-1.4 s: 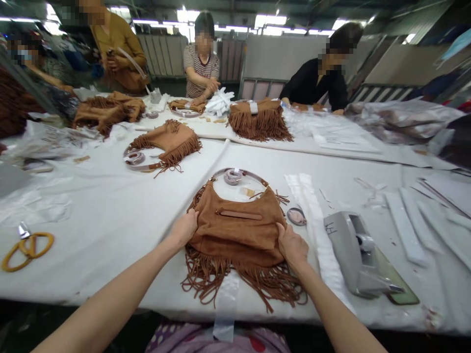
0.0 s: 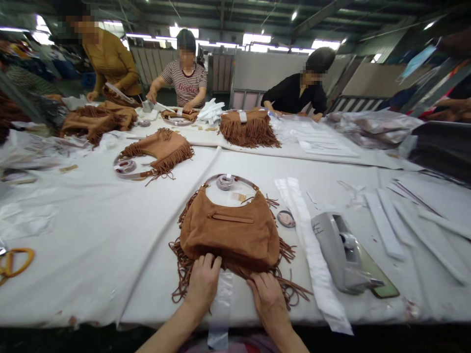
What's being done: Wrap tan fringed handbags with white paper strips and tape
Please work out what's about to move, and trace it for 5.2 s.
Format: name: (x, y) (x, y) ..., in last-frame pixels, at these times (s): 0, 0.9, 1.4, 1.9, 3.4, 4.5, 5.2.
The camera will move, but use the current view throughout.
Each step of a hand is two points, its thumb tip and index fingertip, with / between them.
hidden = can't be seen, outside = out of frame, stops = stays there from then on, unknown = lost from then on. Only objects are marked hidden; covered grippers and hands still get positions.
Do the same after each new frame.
left hand: (214, 269)/(221, 260) (217, 285)/(220, 270) (215, 262)/(219, 262) (231, 236)/(238, 239) (228, 249)/(241, 241) (230, 234)/(243, 231) (232, 221)/(238, 223)
right hand: (252, 280)/(250, 277) (243, 280)/(242, 273) (252, 273)/(250, 264) (244, 244)/(245, 242) (235, 243)/(236, 251) (251, 241)/(252, 240) (231, 247)/(239, 252)

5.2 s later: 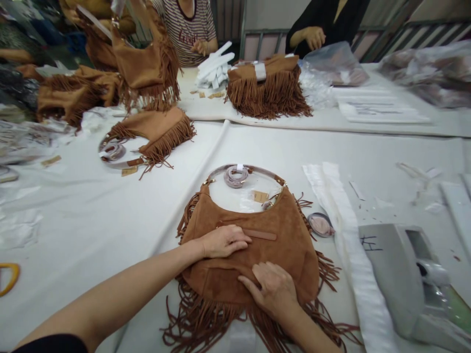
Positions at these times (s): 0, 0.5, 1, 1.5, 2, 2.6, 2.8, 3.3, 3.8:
tan fringed suede handbag: (249, 247) (248, 257) (248, 266) (247, 265) (248, 263) (249, 263) (248, 266) (248, 273) (249, 275)
left hand: (246, 242)/(253, 240) (207, 304)/(223, 272) (203, 294)/(197, 297) (194, 292)/(210, 289) (207, 282)/(198, 284) (220, 298)/(231, 278) (230, 313)/(234, 291) (229, 340)/(228, 304) (224, 321)/(226, 295)
right hand: (243, 275)/(255, 280) (275, 322)/(283, 299) (300, 309)/(305, 323) (304, 326)/(285, 318) (284, 296)/(294, 302) (277, 311)/(273, 295) (272, 320)/(274, 308) (270, 315)/(278, 326) (244, 316)/(249, 303)

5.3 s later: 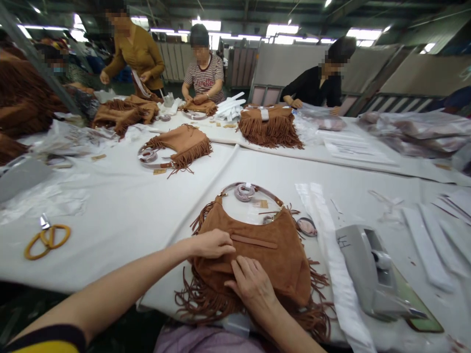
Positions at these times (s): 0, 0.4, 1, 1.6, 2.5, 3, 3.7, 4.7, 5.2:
tan fringed suede handbag: (250, 254) (252, 254) (248, 251) (247, 252) (248, 257) (251, 265) stops
left hand: (235, 249)/(228, 256) (241, 247)/(240, 245) (208, 259)/(219, 245) (199, 258)/(204, 253) (205, 283)/(211, 274) (205, 279)/(202, 287) (217, 268)/(214, 273) (224, 256)/(210, 263) (239, 279)/(251, 274)
right hand: (226, 283)/(231, 263) (199, 280)/(211, 262) (203, 268)/(207, 261) (205, 268)/(210, 271) (292, 301)/(286, 302) (292, 314)/(293, 316) (289, 294)/(283, 288) (283, 270)/(286, 289) (279, 271)/(282, 284)

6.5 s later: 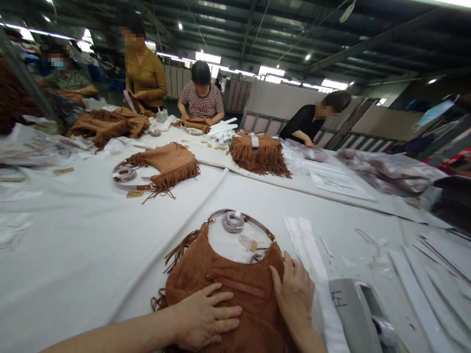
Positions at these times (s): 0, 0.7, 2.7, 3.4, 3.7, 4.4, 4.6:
tan fringed suede handbag: (233, 297) (231, 289) (219, 263) (228, 285) stops
left hand: (222, 339)/(242, 321) (222, 329)/(236, 320) unknown
right hand: (274, 263)/(282, 253) (247, 235)/(256, 231) (249, 229)/(244, 224) (237, 337)/(243, 296) (235, 341)/(241, 323) (237, 313)/(233, 311) (242, 313)/(238, 308)

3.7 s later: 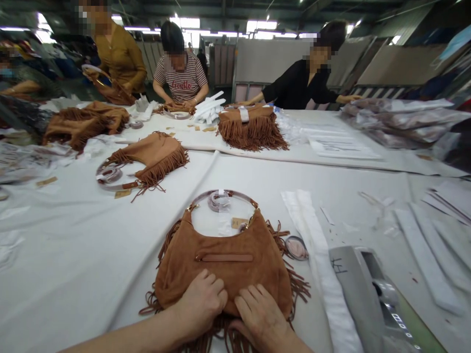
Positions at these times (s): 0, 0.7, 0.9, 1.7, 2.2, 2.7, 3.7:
tan fringed suede handbag: (224, 270) (224, 273) (223, 272) (223, 274) (224, 274) (223, 279) (221, 280)
left hand: (221, 306)/(218, 303) (227, 286)/(220, 288) (225, 295)/(226, 281) (217, 285)/(218, 293) (222, 287)/(213, 291) (220, 300)/(212, 302) (220, 297)/(217, 287)
right hand: (234, 320)/(238, 305) (231, 297)/(228, 296) (236, 297)/(232, 293) (244, 297)/(243, 302) (235, 297)/(234, 288) (211, 322)/(221, 307) (224, 341)/(225, 341)

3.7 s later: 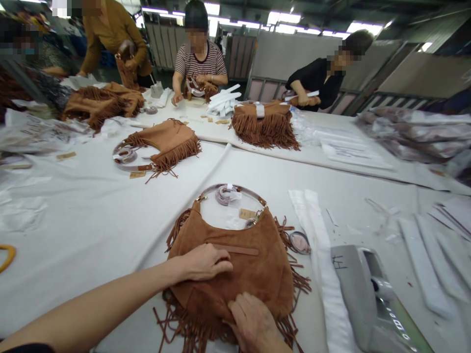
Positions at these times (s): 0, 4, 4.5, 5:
tan fringed suede handbag: (230, 262) hidden hidden (229, 281)

